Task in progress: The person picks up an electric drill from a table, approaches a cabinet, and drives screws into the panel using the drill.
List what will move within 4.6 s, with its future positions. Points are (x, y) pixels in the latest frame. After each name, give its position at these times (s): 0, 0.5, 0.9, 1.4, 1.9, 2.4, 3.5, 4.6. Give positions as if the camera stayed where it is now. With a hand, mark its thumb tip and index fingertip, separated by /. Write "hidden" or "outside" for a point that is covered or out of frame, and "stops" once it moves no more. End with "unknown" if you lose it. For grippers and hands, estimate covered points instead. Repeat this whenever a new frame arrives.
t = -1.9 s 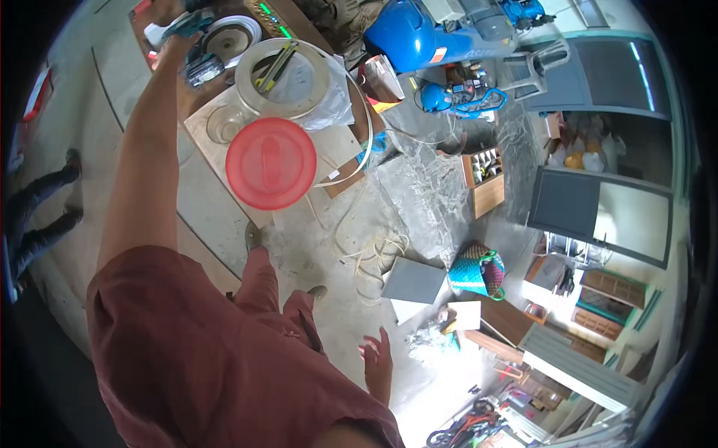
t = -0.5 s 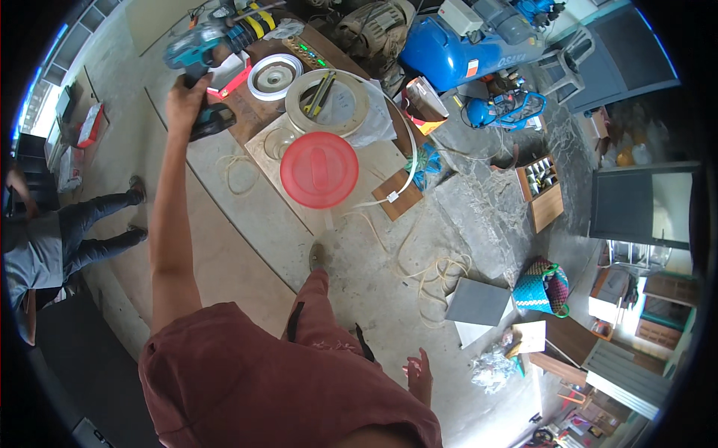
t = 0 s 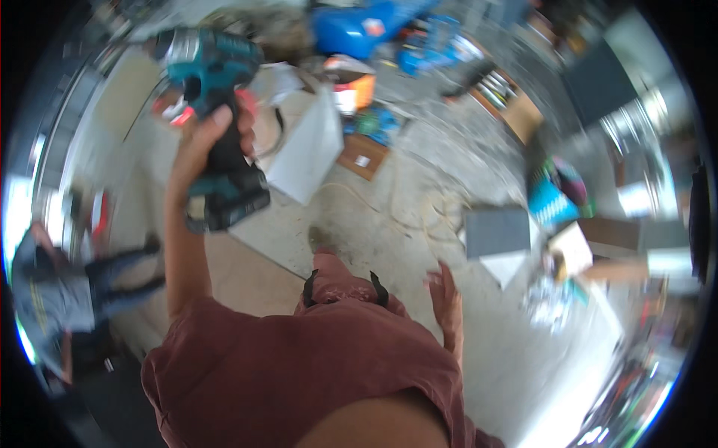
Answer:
teal and black cordless drill: (213, 78) (558, 337) (553, 389) outside outside outside outside outside
left hand: (226, 112)/(239, 107) (546, 353)/(532, 360) (549, 395)/(538, 386) (534, 379)/(534, 371) (516, 327)/(511, 322) (544, 418)/(541, 415) outside outside
right hand: (432, 283)/(441, 260) (552, 352)/(530, 345) (549, 389)/(549, 372) outside outside outside outside outside

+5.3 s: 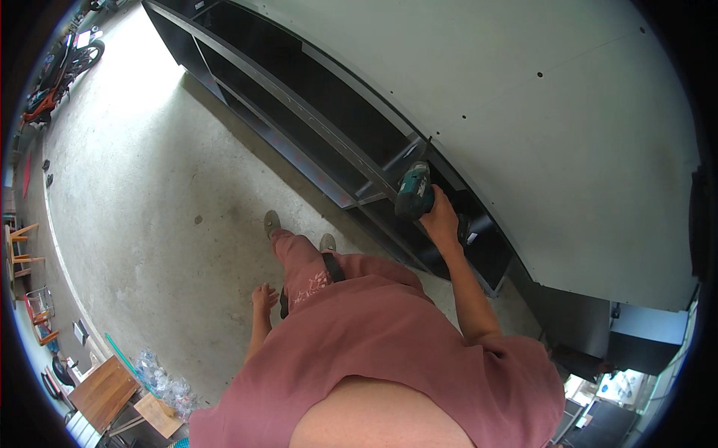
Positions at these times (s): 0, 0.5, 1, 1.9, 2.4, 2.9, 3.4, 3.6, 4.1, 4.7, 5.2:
teal and black cordless drill: (415, 192) (425, 199) (424, 197) (430, 198) (440, 192) (441, 191) (441, 190) (443, 190) (493, 179) (497, 167) (514, 179)
right hand: (421, 212)/(435, 185) (435, 219)/(445, 190) (430, 214)/(444, 187) (430, 212)/(451, 188) (440, 205)/(461, 183) (440, 204)/(460, 183) (432, 203)/(453, 181) (432, 202)/(451, 181) (472, 180)/(485, 169) (486, 165)/(491, 158) (479, 164)/(500, 144)

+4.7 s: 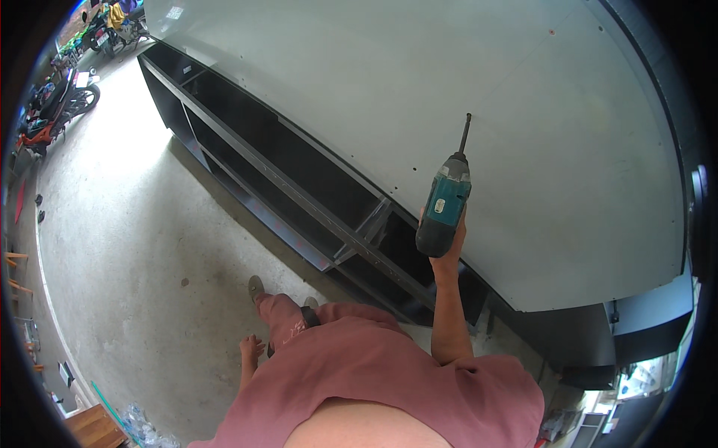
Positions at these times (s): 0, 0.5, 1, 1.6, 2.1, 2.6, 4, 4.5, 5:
teal and black cordless drill: (444, 207) (455, 212) (470, 211) (571, 159) (572, 144) (572, 144) (354, 221) (348, 208) (345, 206)
right hand: (433, 207)/(438, 200) (421, 205)/(438, 185) (440, 203)/(448, 182) (535, 141)/(546, 116) (534, 125)/(543, 105) (534, 123)/(541, 103) (372, 230)/(368, 203) (360, 220)/(364, 193) (352, 220)/(361, 194)

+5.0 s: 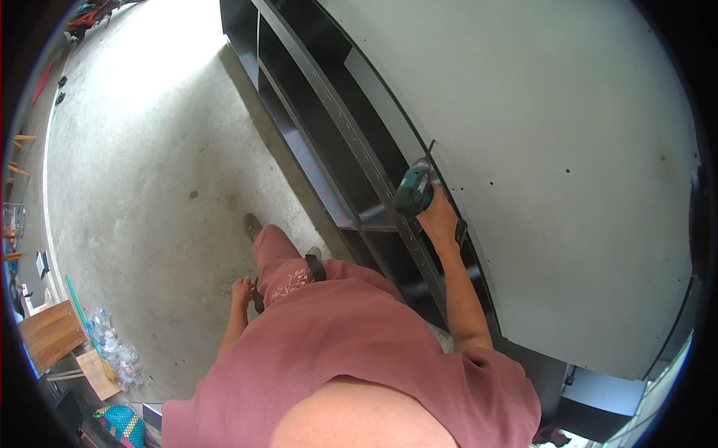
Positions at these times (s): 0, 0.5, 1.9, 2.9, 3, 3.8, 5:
teal and black cordless drill: (414, 188) (423, 170) (326, 52) (326, 59) (327, 59) (328, 60) (314, 32)
left hand: (247, 277)/(248, 280) (208, 224)/(211, 229) (339, 59)/(344, 60) (337, 59)/(341, 58) (336, 60)/(341, 59) (333, 71)/(335, 70) (322, 28)/(324, 31)
right hand: (416, 204)/(433, 183) (402, 177)/(416, 181) unknown

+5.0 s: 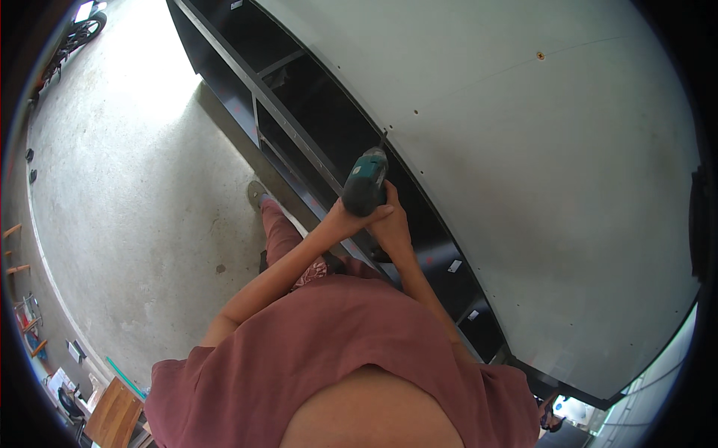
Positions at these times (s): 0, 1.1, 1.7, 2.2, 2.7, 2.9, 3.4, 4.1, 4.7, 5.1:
teal and black cordless drill: (366, 183) (389, 193) (392, 191) (393, 187) (460, 194) (465, 192) (460, 183) (469, 173) (652, 175) (682, 163)
left hand: (390, 208)/(379, 181) (409, 234)/(393, 210) (407, 233)/(392, 197) (405, 232)/(395, 184) (443, 230)/(483, 134) (442, 217)/(489, 120) (424, 204)/(471, 111) (426, 189)/(477, 105) unknown
right hand: (365, 206)/(384, 181) (379, 215)/(406, 183) (376, 211)/(402, 179) (378, 208)/(396, 180) (401, 198)/(419, 170) (403, 196)/(425, 167) (379, 194)/(407, 161) (374, 187)/(411, 145) (520, 134)/(564, 86) (608, 134)/(630, 90)

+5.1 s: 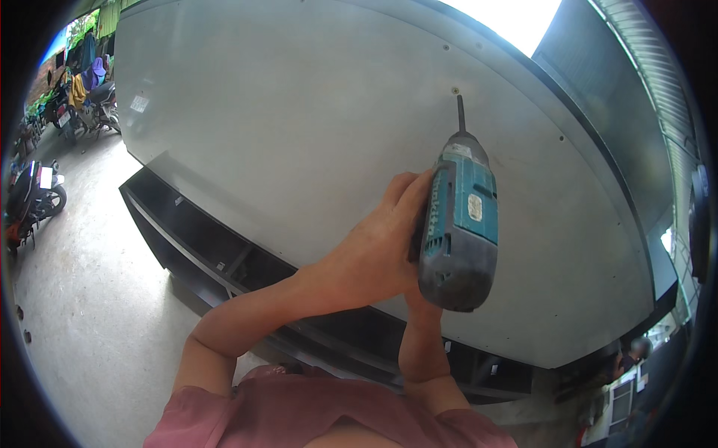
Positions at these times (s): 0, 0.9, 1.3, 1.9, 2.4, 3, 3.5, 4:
teal and black cordless drill: (460, 224) (455, 215) (412, 184) (434, 182) (421, 149) (428, 148) (460, 143) (461, 135)
left hand: (442, 265)/(442, 173) (425, 251)/(433, 158) (447, 255)/(429, 178) (450, 235)/(431, 150) (437, 207)/(417, 151) (431, 204)/(418, 148) (452, 199)/(450, 150) (457, 188)/(453, 150)
right hand: (398, 264)/(416, 214) (388, 239)/(416, 201) (388, 223)/(428, 180) (403, 215)/(439, 161) (395, 186)/(438, 139) (403, 185)/(442, 136) (446, 182)/(476, 138) (453, 172)/(479, 133)

